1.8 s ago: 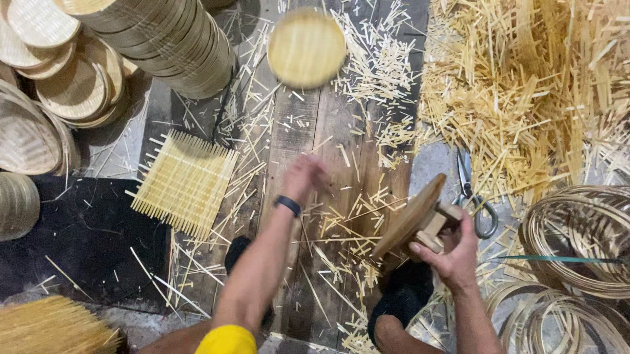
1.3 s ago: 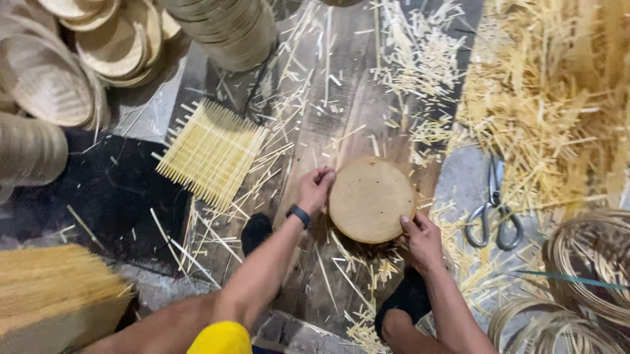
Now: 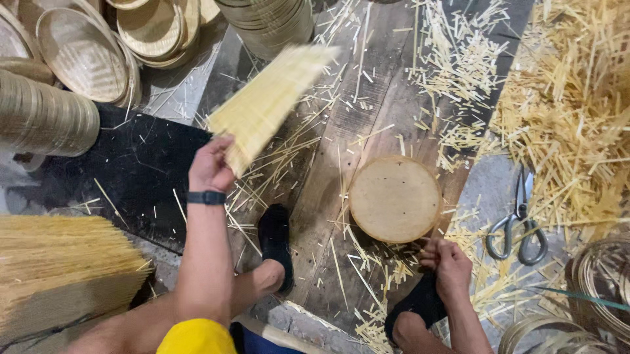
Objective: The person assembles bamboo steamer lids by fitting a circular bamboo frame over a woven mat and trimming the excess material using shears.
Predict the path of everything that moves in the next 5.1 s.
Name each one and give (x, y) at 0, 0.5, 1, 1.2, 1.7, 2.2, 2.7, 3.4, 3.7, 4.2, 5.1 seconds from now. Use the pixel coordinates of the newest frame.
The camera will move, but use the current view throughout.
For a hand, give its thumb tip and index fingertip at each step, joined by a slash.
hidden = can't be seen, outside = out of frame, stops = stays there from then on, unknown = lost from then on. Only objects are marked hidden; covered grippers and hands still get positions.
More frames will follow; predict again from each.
square woven bamboo mat: (264, 103) (501, 222) (387, 114) (404, 147) (400, 195) (393, 195) (399, 189) (406, 181) stops
thin black strap: hidden (367, 195) (498, 184) (572, 178) outside stops
left hand: (232, 141)/(236, 131) (410, 223)/(417, 217) (318, 158)/(320, 142) (338, 171)/(340, 157) (348, 191)/(344, 183) (350, 186)/(346, 182) (359, 187)/(355, 181) (363, 175)/(346, 156) (354, 163)/(339, 145) (385, 167)/(369, 143) (615, 322)/(623, 342)
right hand: (442, 237)/(434, 238) (460, 231)/(462, 225) outside/(604, 212) outside (437, 212)/(440, 209) (431, 213)/(439, 216) (438, 208)/(448, 208) (551, 285)/(565, 284) outside outside outside

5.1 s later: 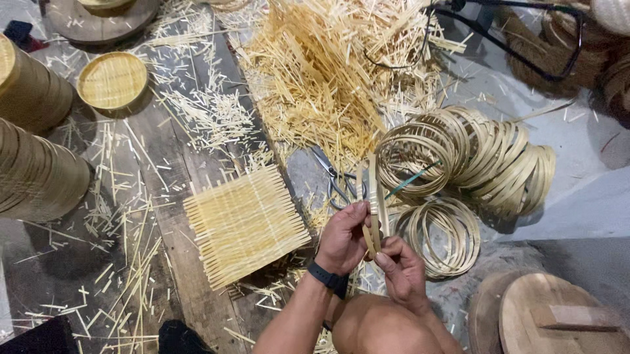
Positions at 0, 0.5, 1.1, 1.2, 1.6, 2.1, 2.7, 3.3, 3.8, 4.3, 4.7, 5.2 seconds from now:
thin bamboo hoop: (368, 208) (366, 210) (293, 277) (275, 300) (269, 322) (208, 247) (217, 254) (230, 253) (232, 230) (232, 225) (233, 227) (237, 229)
thin bamboo hoop: (379, 205) (515, 192) hidden hidden hidden hidden hidden hidden hidden hidden hidden hidden
left hand: (358, 205)/(368, 211) (304, 186)/(320, 176) (236, 223)/(250, 230) (219, 227)/(237, 245) (187, 226)/(213, 260) (134, 233)/(155, 231) (157, 230)/(171, 239) (177, 235)/(185, 239) (201, 244)/(197, 243) stops
right hand: (378, 258)/(381, 258) (474, 222)/(476, 225) (261, 232)/(263, 214) (236, 247)/(242, 234) (219, 260)/(216, 256) (266, 173)/(262, 195) (260, 184)/(257, 203) (266, 201)/(267, 204) (271, 208)/(271, 200) (271, 207)/(273, 202) (270, 206)/(274, 200) (275, 208)/(279, 201)

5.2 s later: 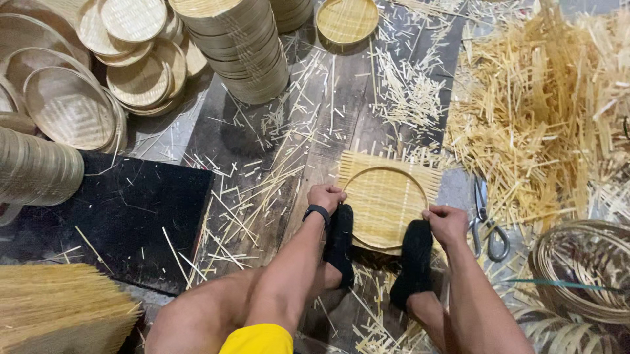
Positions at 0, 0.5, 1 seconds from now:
left hand: (344, 196)/(339, 193) (390, 179)/(389, 169) (395, 168)/(395, 171)
right hand: (424, 213)/(430, 210) (363, 238)/(371, 212) (377, 215)/(386, 199)

